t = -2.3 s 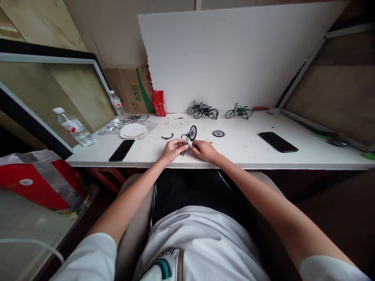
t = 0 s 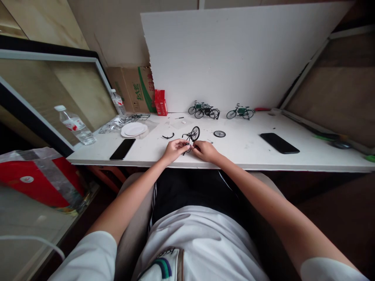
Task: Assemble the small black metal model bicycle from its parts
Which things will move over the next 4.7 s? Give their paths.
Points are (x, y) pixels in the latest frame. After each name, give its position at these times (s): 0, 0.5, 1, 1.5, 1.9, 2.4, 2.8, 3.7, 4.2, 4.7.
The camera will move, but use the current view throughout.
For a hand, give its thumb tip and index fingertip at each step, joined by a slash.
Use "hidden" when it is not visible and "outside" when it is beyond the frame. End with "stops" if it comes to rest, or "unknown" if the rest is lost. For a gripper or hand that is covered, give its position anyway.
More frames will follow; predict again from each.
partly assembled black model bicycle: (191, 140) (191, 139) (190, 138) (186, 137) (186, 138) (185, 137) (186, 138) (185, 137) (182, 135) (181, 136)
small thin screwdriver: (205, 144) (205, 144) (205, 143) (207, 142) (206, 143) (207, 144) (206, 144) (207, 144) (206, 144) (203, 136)
left hand: (191, 147)/(189, 143) (191, 147)/(189, 143) (191, 148)/(189, 142) (190, 147)/(187, 140) (189, 147)/(186, 140) (189, 147)/(186, 140) (189, 146)/(186, 139) (188, 145)/(185, 139) (185, 142)/(182, 137) (186, 143)/(178, 140)
right hand: (191, 148)/(194, 151) (192, 147)/(194, 150) (191, 146)/(194, 148) (193, 144)/(197, 140) (191, 146)/(195, 142) (190, 150)/(192, 148) (192, 151)/(191, 149) (192, 153)/(191, 154) (189, 148)/(194, 147) (192, 147)/(200, 141)

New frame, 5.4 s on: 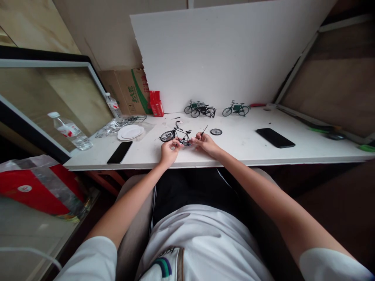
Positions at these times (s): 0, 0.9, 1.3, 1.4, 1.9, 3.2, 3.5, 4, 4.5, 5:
small thin screwdriver: (203, 133) (207, 132) (202, 142) (202, 142) (202, 143) (194, 140) stops
left hand: (183, 145)/(180, 147) (184, 143)/(178, 140) (186, 143)/(183, 139) stops
right hand: (191, 140)/(199, 139) (191, 137)/(203, 137) (187, 145)/(193, 145) (186, 147)/(191, 146) (183, 152)/(190, 146) (191, 138)/(189, 138) stops

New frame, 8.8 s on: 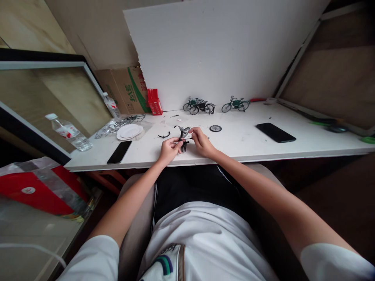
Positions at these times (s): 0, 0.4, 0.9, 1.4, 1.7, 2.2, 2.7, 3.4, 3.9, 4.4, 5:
partly assembled black model bicycle: (183, 137) (183, 137) (183, 137) (183, 137) (183, 137) (182, 137) (182, 137) (177, 134) stops
small thin screwdriver: (193, 138) (193, 139) (193, 139) (193, 139) (193, 138) (193, 138) (195, 136) (202, 137) (198, 138) hidden hidden
small gray bicycle part: hidden hidden hidden hidden hidden hidden hidden (187, 129) (187, 129) (189, 128) (184, 137)
right hand: (193, 134)/(190, 132) (190, 138)/(187, 134) (191, 137)/(189, 132) (191, 137)/(188, 131) (191, 137)/(187, 131) (191, 138)/(187, 131) (193, 133)/(192, 129) (200, 137)/(200, 138) (192, 128)/(187, 127) (191, 127)/(190, 128) (185, 138)/(185, 137)

